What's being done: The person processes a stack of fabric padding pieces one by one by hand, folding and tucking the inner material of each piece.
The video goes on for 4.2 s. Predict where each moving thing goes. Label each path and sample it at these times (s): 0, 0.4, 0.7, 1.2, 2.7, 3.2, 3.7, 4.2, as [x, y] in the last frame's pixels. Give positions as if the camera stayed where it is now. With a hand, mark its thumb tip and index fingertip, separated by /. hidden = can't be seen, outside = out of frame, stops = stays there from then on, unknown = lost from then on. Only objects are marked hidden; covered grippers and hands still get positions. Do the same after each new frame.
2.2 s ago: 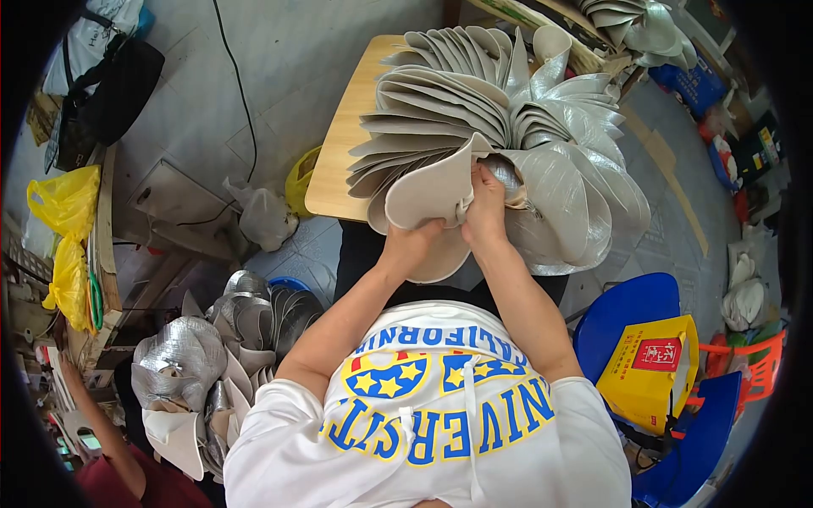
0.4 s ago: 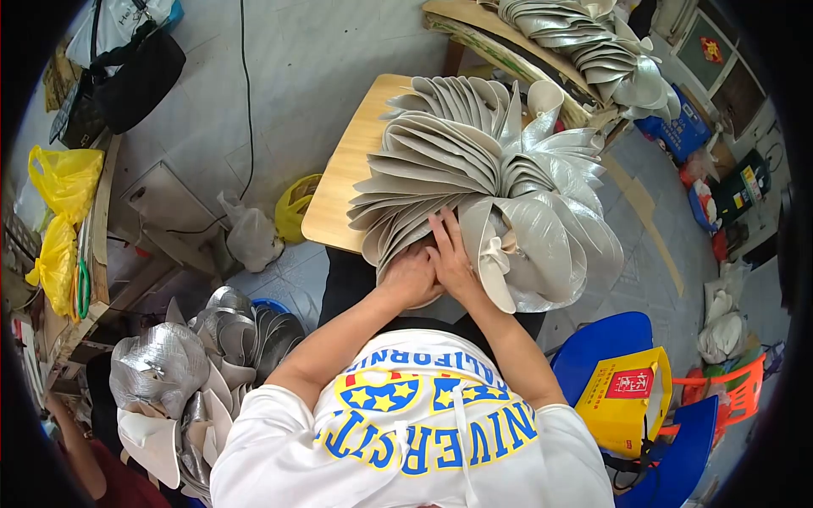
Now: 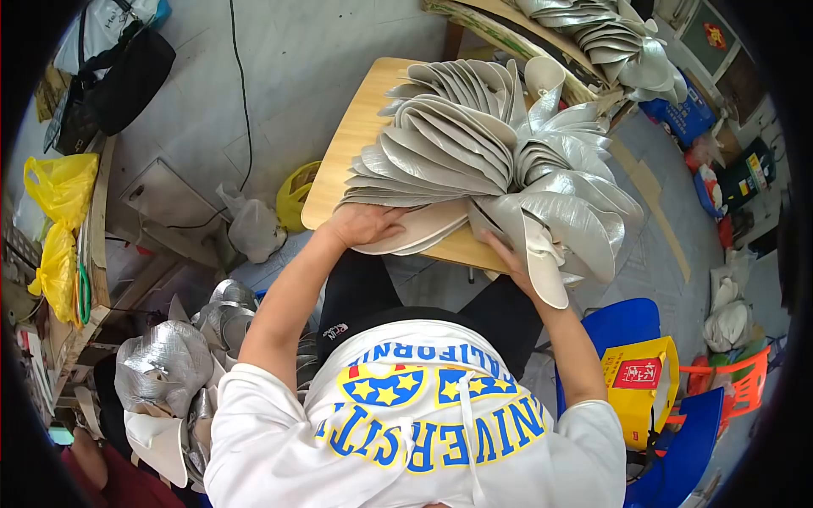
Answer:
beige padding piece with white lining: [417, 227] [421, 240] [401, 247] [408, 255] [410, 260] [420, 246] [421, 250] [407, 223]
left hand: [404, 232]/[412, 206] [399, 263]/[403, 254] [362, 259]/[353, 254] [386, 289]/[392, 285] [388, 287]/[389, 295] [400, 292]/[402, 295] [395, 285]/[392, 291] [379, 229]/[381, 240]
right hand: [512, 248]/[487, 225] [467, 259]/[463, 245] [426, 271]/[426, 258] [396, 291]/[398, 276] [444, 254]/[451, 253] [405, 300]/[417, 291] [423, 273]/[428, 282] [387, 247]/[396, 248]

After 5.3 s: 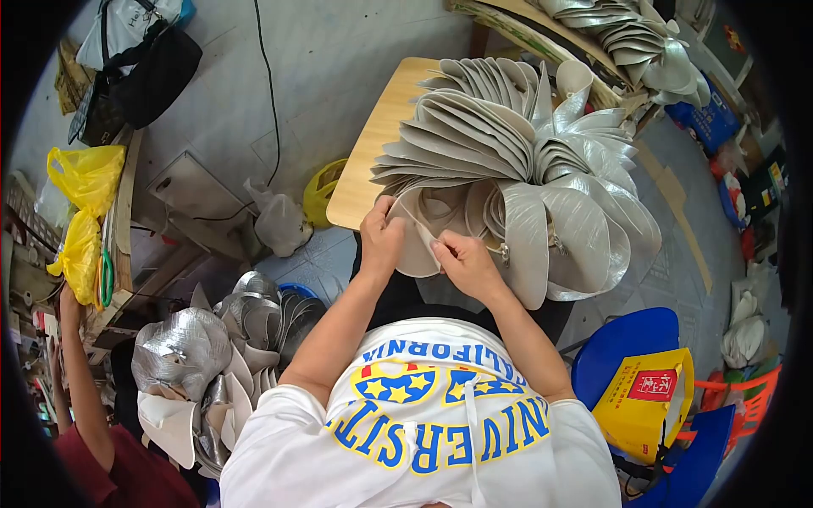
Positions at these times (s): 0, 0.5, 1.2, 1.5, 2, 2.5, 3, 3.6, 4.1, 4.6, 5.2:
beige padding piece with white lining: [422, 232] [463, 219] [454, 241] [468, 236] [473, 238] [455, 239] [455, 209] [471, 209] [482, 213] [489, 212] [466, 228]
left hand: [397, 222]/[403, 210] [462, 238]/[461, 236] [448, 229]/[447, 230] [467, 227]/[461, 238] [473, 229]/[473, 251] [446, 221]/[443, 226] [439, 226]/[446, 214] [456, 229]/[462, 227] [474, 238]/[477, 244] [485, 252]/[478, 269] [440, 241]/[443, 252]
right hand: [435, 245]/[443, 255] [454, 231]/[471, 228] [481, 231]/[484, 248] [490, 219]/[486, 221] [486, 197]/[482, 210] [479, 200]/[473, 221] [525, 180]/[482, 177] [453, 242]/[475, 217] [477, 229]/[479, 220] [505, 205]/[500, 202] [499, 211]/[500, 214]

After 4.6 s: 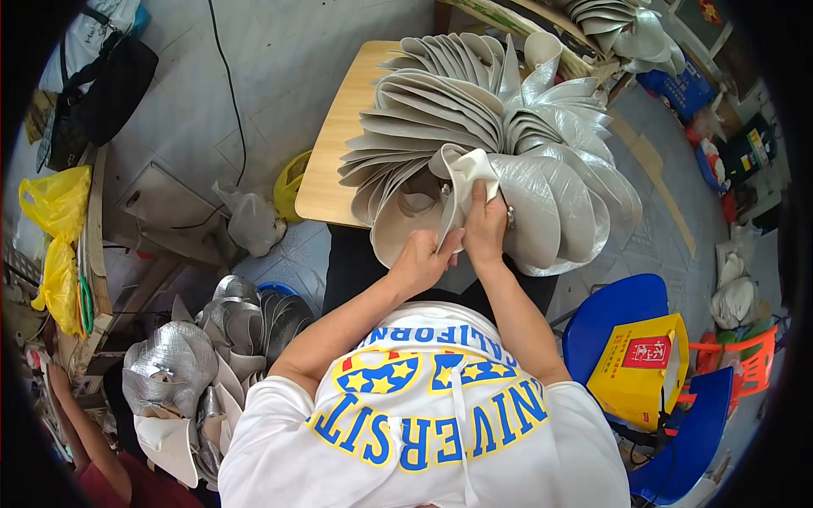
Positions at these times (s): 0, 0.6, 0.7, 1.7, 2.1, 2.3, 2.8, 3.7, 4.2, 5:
beige padding piece with white lining: [461, 190] [438, 209] [440, 208] [432, 224] [429, 227] [435, 226] [441, 230] [442, 226] [442, 228] [448, 202]
left hand: [460, 232]/[454, 250] [412, 225]/[417, 235] [412, 227]/[419, 226] [418, 257]/[423, 250] [427, 237]/[408, 196] [465, 205]/[448, 167] [449, 187]/[434, 197] [451, 182]/[440, 195] [445, 180]/[433, 200] [406, 189]/[412, 184]
right hand: [478, 181]/[472, 179] [471, 188]/[473, 191] [475, 187]/[471, 193] [433, 217]/[460, 204] [425, 203]/[441, 184] [427, 206]/[434, 194] [462, 213]/[468, 228] [459, 209]/[448, 206] [455, 212]/[450, 207] [471, 211]/[470, 189]

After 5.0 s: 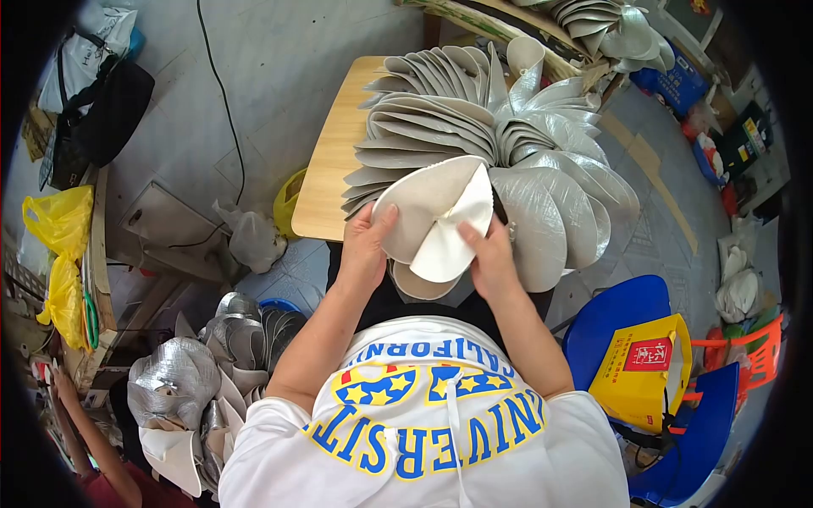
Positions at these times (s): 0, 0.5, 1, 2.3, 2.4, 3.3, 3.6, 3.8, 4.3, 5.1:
beige padding piece with white lining: [436, 217] [454, 190] [454, 197] [448, 218] [449, 220] [447, 221] [443, 221] [438, 218] [431, 228] [433, 225]
left hand: [394, 206]/[401, 200] [428, 210]/[424, 186] [435, 205]/[436, 193] [421, 220]/[425, 207] [425, 222]/[429, 208] [430, 226]/[431, 211] [426, 228]/[425, 215] [422, 226]/[424, 219] [413, 235]/[412, 218] [417, 231]/[418, 216]
right hand: [458, 225]/[458, 203] [506, 203]/[491, 209] [431, 252]/[459, 210] [453, 249]/[463, 228] [435, 256]/[452, 227] [430, 253]/[440, 232] [425, 248]/[430, 237] [421, 243]/[425, 241] [445, 260]/[445, 260] [456, 250]/[471, 230]

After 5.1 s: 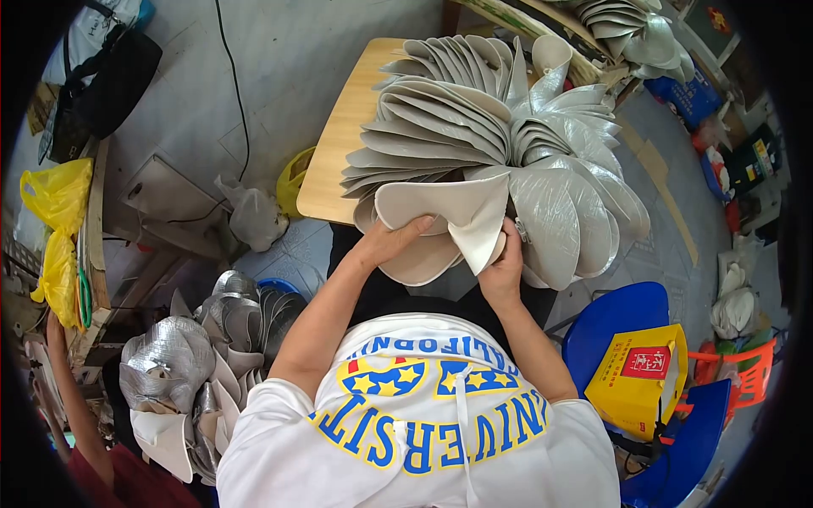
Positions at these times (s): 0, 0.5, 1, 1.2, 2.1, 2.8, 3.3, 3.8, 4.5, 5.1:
beige padding piece with white lining: [447, 213] [454, 200] [451, 204] [451, 206] [452, 224] [447, 236] [445, 239] [451, 229] stops
left hand: [430, 219]/[431, 203] [428, 199]/[428, 186] [421, 198]/[428, 189] [422, 200]/[428, 188] [435, 225]/[437, 198] [417, 236]/[433, 236] [417, 242]/[433, 239] [448, 228]/[443, 198] [455, 215]/[450, 227] [456, 211]/[460, 224]
right hand: [469, 241]/[486, 222] [508, 222]/[494, 220] [476, 256]/[511, 228] [467, 263]/[504, 232] [480, 264]/[487, 255] [484, 215]/[485, 211] [480, 207]/[481, 197] [468, 211]/[465, 205] [472, 219]/[469, 221] [473, 211]/[462, 217]

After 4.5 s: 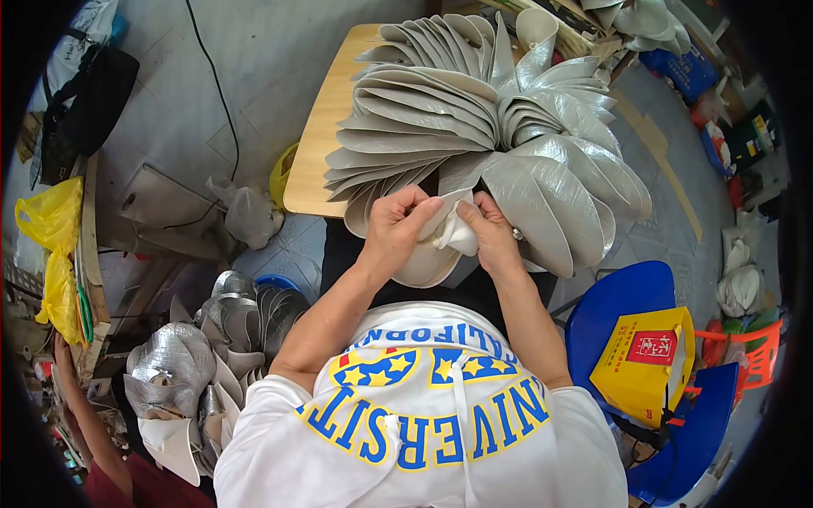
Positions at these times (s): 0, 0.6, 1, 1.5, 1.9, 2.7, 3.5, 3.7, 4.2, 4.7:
beige padding piece with white lining: [440, 229] [437, 223] [438, 227] [437, 226] [435, 224] [424, 209] [430, 214] [430, 215] [436, 207] [440, 193]
left hand: [438, 203]/[435, 216] [441, 198]/[446, 212] [443, 212]/[438, 223] [445, 207]/[437, 201] [439, 201]/[434, 190] [437, 161]/[421, 178] [443, 169]/[424, 188] [443, 170]/[424, 190] [434, 192]/[442, 181] [378, 172]/[410, 161]
right hand: [459, 205]/[456, 207] [460, 197]/[449, 204] [464, 200]/[458, 208] [458, 202]/[448, 201] [453, 199]/[437, 199] [435, 206]/[448, 227] [439, 207]/[425, 214] [440, 215]/[430, 218] [468, 180]/[450, 186] [474, 151]/[458, 161]

